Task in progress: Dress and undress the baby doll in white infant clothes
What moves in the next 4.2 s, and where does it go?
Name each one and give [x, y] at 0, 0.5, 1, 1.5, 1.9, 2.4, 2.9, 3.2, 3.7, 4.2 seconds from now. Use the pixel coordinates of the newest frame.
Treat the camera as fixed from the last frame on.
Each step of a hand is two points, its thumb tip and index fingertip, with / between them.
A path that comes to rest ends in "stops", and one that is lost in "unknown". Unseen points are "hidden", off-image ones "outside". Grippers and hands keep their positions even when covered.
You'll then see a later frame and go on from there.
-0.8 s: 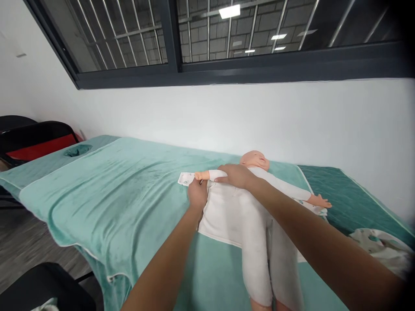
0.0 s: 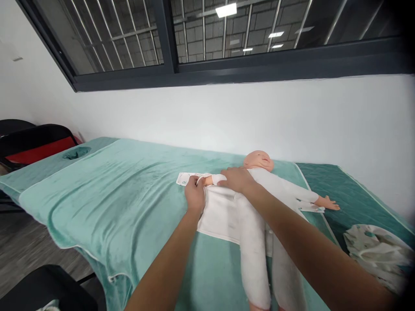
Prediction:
baby doll: [265, 206] [263, 207] [263, 209] [259, 206] [247, 202] stops
white printed baby shirt: [230, 207] [230, 208] [231, 208] [231, 204] [243, 198] [243, 198] [238, 195] [239, 193] [235, 193] [243, 196]
left hand: [203, 179]/[203, 181] [204, 180]/[206, 184] [210, 184]/[211, 184] [222, 178]/[222, 180] [227, 167]/[228, 169] [239, 177]/[249, 178] [223, 214]/[223, 200] [212, 219]/[225, 201] [231, 214]/[231, 216] [257, 224]/[252, 229]
right hand: [218, 182]/[224, 178] [225, 172]/[227, 167] [289, 190]/[289, 188] [285, 189]/[281, 184] [269, 193]/[267, 180] [267, 194]/[264, 182] [267, 195]/[265, 182] [274, 191]/[272, 185] [229, 169]/[236, 174] [243, 165]/[249, 172]

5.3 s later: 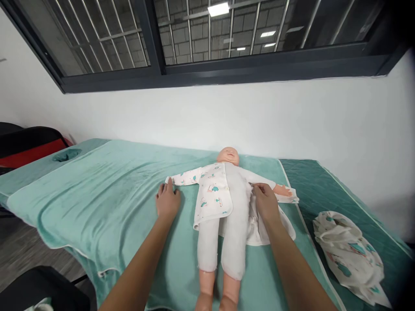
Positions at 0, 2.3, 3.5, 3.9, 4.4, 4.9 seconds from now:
baby doll: [225, 200] [217, 198] [214, 199] [213, 198] [214, 199] [218, 199]
white printed baby shirt: [224, 190] hidden [240, 197] [241, 199] [241, 200] [234, 192]
left hand: [175, 190]/[170, 179] [251, 182]/[254, 181] [259, 196]/[250, 194] [261, 197]/[250, 193] [249, 193]/[251, 193] [245, 170]/[245, 171]

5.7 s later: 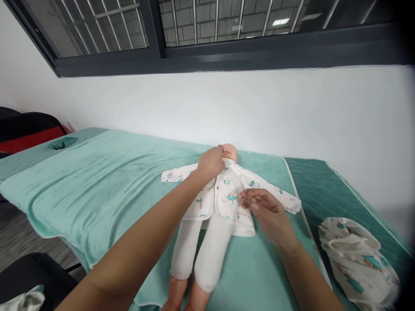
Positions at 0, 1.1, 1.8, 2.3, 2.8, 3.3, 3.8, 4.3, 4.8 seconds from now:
white printed baby shirt: [222, 192] [217, 190] [217, 194] [213, 195] [220, 194] [221, 183] stops
left hand: [220, 160]/[225, 155] [190, 223]/[194, 209] [183, 222]/[185, 219] [175, 212]/[180, 209] [199, 181]/[205, 178] [198, 166]/[203, 164] [167, 166]/[168, 161] [164, 175]/[157, 166] [186, 214]/[188, 207]
right hand: [251, 204]/[249, 196] [240, 228]/[243, 216] [246, 229]/[252, 209] [229, 242]/[222, 220] [245, 184]/[235, 183] [256, 175]/[245, 172] [304, 192]/[301, 187] [265, 217]/[277, 203] [244, 225]/[245, 229]

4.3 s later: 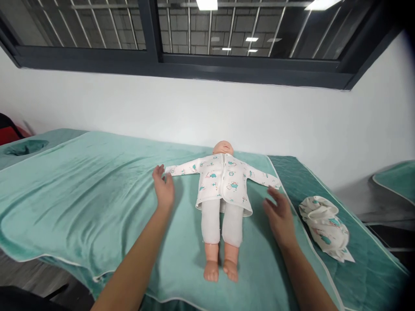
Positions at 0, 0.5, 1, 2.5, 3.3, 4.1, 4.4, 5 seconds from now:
white printed baby shirt: [223, 180] [224, 179] [224, 179] [237, 180] [233, 209] stops
white printed baby pants: [325, 225] [325, 225] [325, 225] [325, 225] [316, 223] [264, 235] [264, 247] [232, 243]
left hand: [170, 175]/[162, 166] [197, 208]/[198, 202] [193, 209]/[196, 209] [189, 187]/[186, 195] [210, 207]/[199, 221] [239, 262]/[243, 260] [223, 232]/[229, 228] [214, 183]/[216, 179]
right hand: [265, 202]/[272, 189] [249, 210]/[249, 215] [257, 211]/[254, 211] [273, 195]/[268, 202] [315, 218]/[316, 214] [280, 220]/[256, 204] [275, 225]/[254, 205] [247, 209]/[246, 189]

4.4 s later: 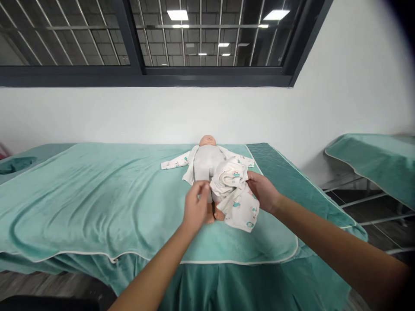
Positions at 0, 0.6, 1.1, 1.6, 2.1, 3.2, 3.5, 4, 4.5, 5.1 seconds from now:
white printed baby pants: [235, 193] [210, 182] [202, 176] [223, 164] [217, 172] [210, 178] [202, 179] [203, 175] [207, 175] [215, 227]
left hand: [209, 189]/[213, 189] [196, 153]/[198, 151] [185, 127]/[183, 121] [225, 138]/[221, 127] [213, 118]/[211, 123] [216, 166]/[221, 156] [207, 156]/[213, 154] [199, 152]/[209, 151] [212, 162]/[216, 158] [226, 211]/[227, 212]
right hand: [240, 178]/[228, 170] [217, 163]/[216, 154] [208, 166]/[202, 159] [229, 112]/[221, 112] [230, 137]/[229, 139] [220, 128]/[211, 142] [209, 158]/[203, 161] [206, 164]/[201, 169] [218, 150]/[213, 148] [223, 211]/[218, 210]

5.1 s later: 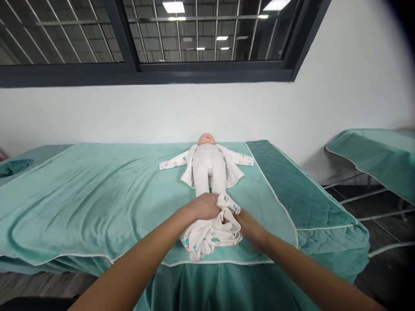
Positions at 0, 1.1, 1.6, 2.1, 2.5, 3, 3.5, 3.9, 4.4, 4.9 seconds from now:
white printed baby pants: [213, 230] [218, 191] [209, 194] [209, 186] [210, 188] [211, 189] [205, 190] [210, 187] [210, 190] [214, 202]
left hand: [224, 213]/[226, 214] [215, 177]/[215, 172] [200, 179]/[197, 179] [198, 167]/[199, 169] [196, 171]/[197, 170] [205, 178]/[205, 173] [196, 174]/[194, 173] [198, 174]/[199, 169] [200, 177]/[199, 174] [201, 195]/[205, 194]

